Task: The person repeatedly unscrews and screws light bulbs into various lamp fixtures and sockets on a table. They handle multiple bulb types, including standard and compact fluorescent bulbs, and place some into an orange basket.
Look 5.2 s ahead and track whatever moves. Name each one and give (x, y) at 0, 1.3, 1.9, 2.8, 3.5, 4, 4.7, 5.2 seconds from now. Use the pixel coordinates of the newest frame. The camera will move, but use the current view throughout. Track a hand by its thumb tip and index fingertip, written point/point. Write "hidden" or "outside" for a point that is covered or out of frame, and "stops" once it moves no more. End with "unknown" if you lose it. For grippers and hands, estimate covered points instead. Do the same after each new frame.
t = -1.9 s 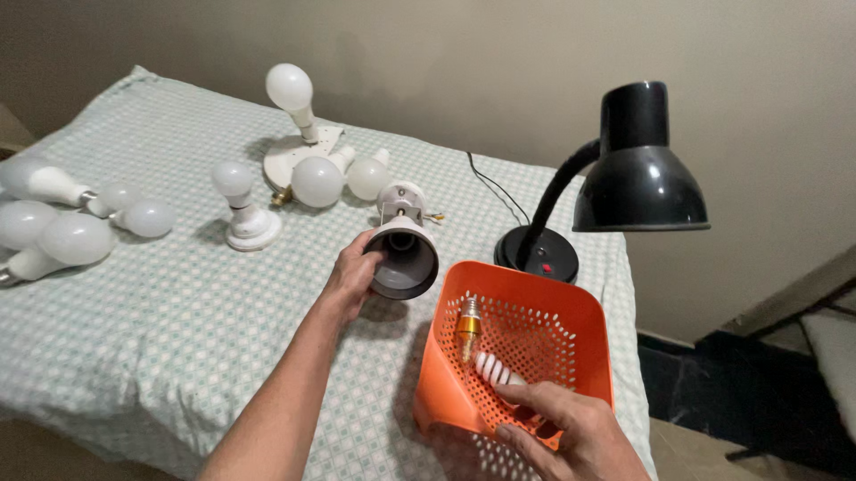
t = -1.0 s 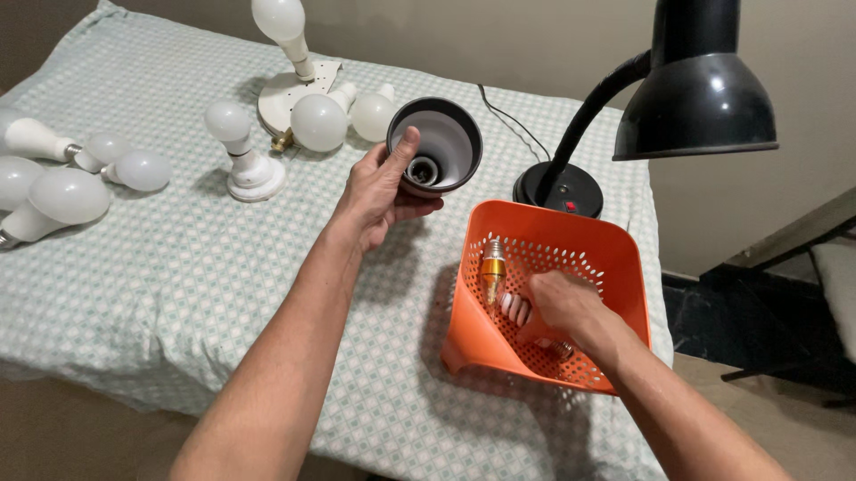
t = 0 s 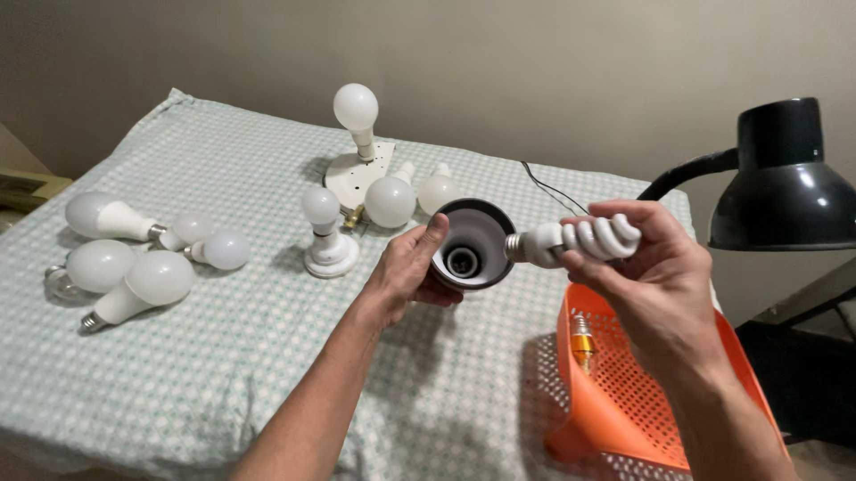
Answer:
white spotlight lamp fixture: (468, 249) (443, 256) (452, 242) (440, 243) (440, 245) (438, 240) stops
white spiral CFL bulb: (575, 240) (438, 261) (451, 260) (449, 246) (445, 257) (444, 251) stops
left hand: (439, 214)/(454, 238) (423, 221)/(439, 243) (434, 225)/(468, 226) (434, 212)/(445, 227) (438, 211)/(456, 237) (437, 209)/(458, 234) (438, 209)/(464, 236) (433, 208)/(464, 240)
right hand: (575, 250)/(587, 212) (467, 271)/(449, 258) (463, 268)/(471, 256) (460, 258)/(459, 234) (458, 262)/(457, 240) (470, 254)/(467, 242) (455, 255)/(454, 231) (461, 250)/(460, 235)

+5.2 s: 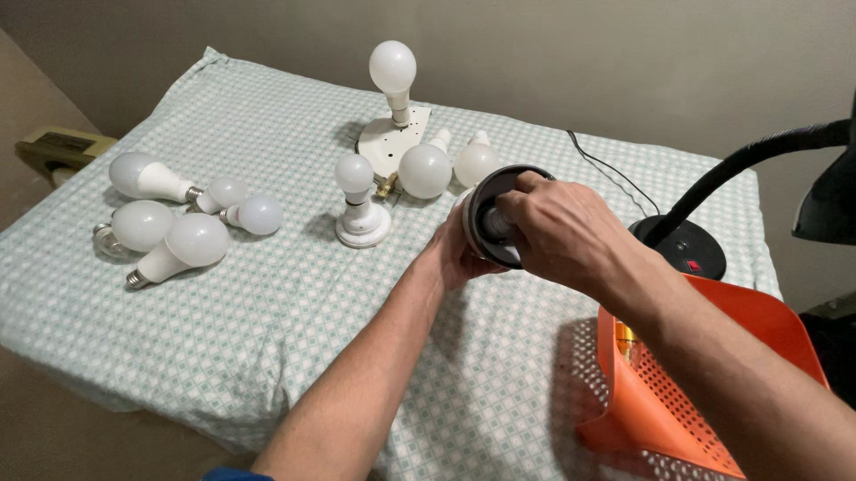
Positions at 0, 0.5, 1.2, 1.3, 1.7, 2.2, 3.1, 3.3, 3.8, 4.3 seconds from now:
white spotlight lamp fixture: (481, 214) (482, 212) (483, 216) (482, 217) (487, 217) (485, 220) (511, 209) (501, 207) (493, 226) (539, 268)
left hand: (486, 182)/(514, 217) (485, 182)/(513, 218) (488, 184)/(514, 217) (486, 184)/(515, 214) (494, 183)/(519, 214) (496, 185)/(517, 212) (517, 192)/(496, 175) (514, 208)/(486, 170) (512, 234)/(499, 185) (789, 157)/(722, 190)
right hand: (517, 227)/(517, 211) (522, 227)/(555, 222) (519, 236)/(539, 219) (527, 238)/(519, 203) (533, 236)/(515, 206) (528, 234)/(525, 219) (518, 246)/(538, 241) (493, 282)/(515, 262) (517, 352)/(534, 316) (732, 379)/(744, 346)

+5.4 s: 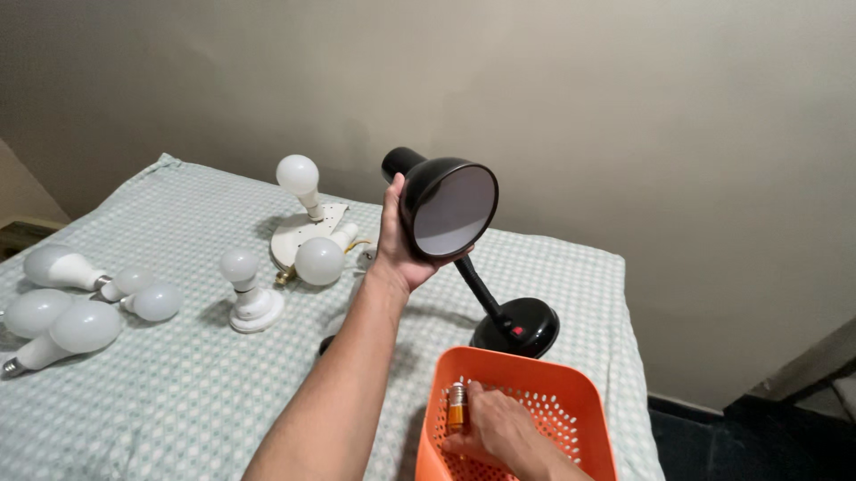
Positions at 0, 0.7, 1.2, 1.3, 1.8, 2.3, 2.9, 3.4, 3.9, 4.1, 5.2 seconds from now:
gold candle bulb: (456, 413) (409, 243) (327, 231) (325, 230) (316, 226) (321, 231) (327, 227) (326, 227) (325, 229) (332, 223) hidden
black gooseneck desk lamp: (444, 208) (362, 214) (338, 227) (338, 230) (341, 228) (345, 229) (346, 228) (347, 229) (353, 228) (355, 226) (360, 225)
left hand: (393, 173)/(449, 178) (315, 197)/(365, 186) (286, 228)/(339, 213) (284, 232)/(338, 217) (286, 226)/(335, 213) (293, 225)/(339, 218) (293, 225)/(344, 217) (293, 224)/(344, 217) (296, 225)/(347, 215) (298, 222)/(349, 212) (309, 218)/(357, 210)
right hand: (453, 432)/(475, 401) (413, 257)/(428, 234) (337, 249)/(333, 226) (335, 246)/(328, 224) (318, 231)/(321, 221) (330, 234)/(330, 222) (322, 235)/(347, 232) (324, 250)/(347, 225) (337, 233)/(337, 221) (331, 231)/(353, 227) (344, 233)/(349, 225)

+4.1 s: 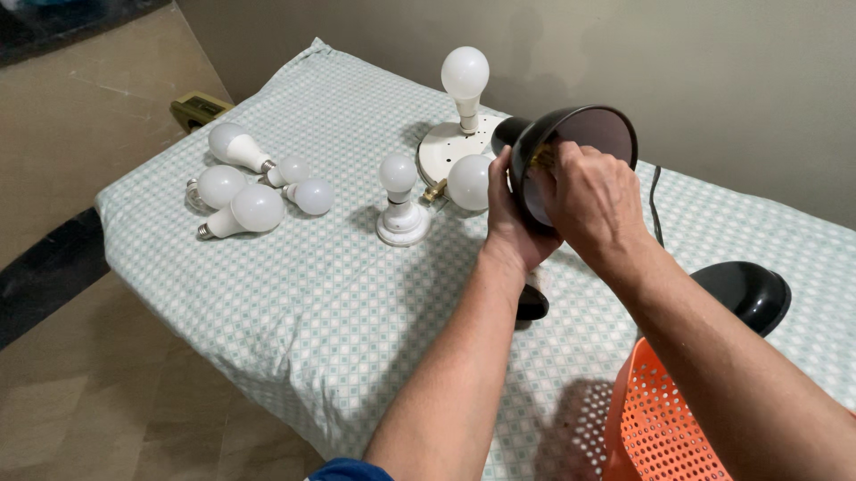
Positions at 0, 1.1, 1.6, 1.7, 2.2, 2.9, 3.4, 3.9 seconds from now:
black gooseneck desk lamp: (568, 166) (582, 165) (585, 164) (592, 162) (670, 135) (841, 192) (815, 172) (815, 172)
left hand: (501, 150)/(558, 147) (520, 147)/(578, 145) (526, 146)/(585, 145) (530, 144)/(588, 143) (612, 105)/(669, 118) outside/(814, 186) (730, 192)/(674, 171) (590, 371)/(573, 309)
right hand: (541, 167)/(564, 166) (559, 172)/(569, 164) (562, 155)/(566, 155) (565, 159)/(572, 164) (663, 161)/(654, 144) (742, 311)/(760, 275) (727, 371)/(740, 334) (649, 410)/(679, 365)

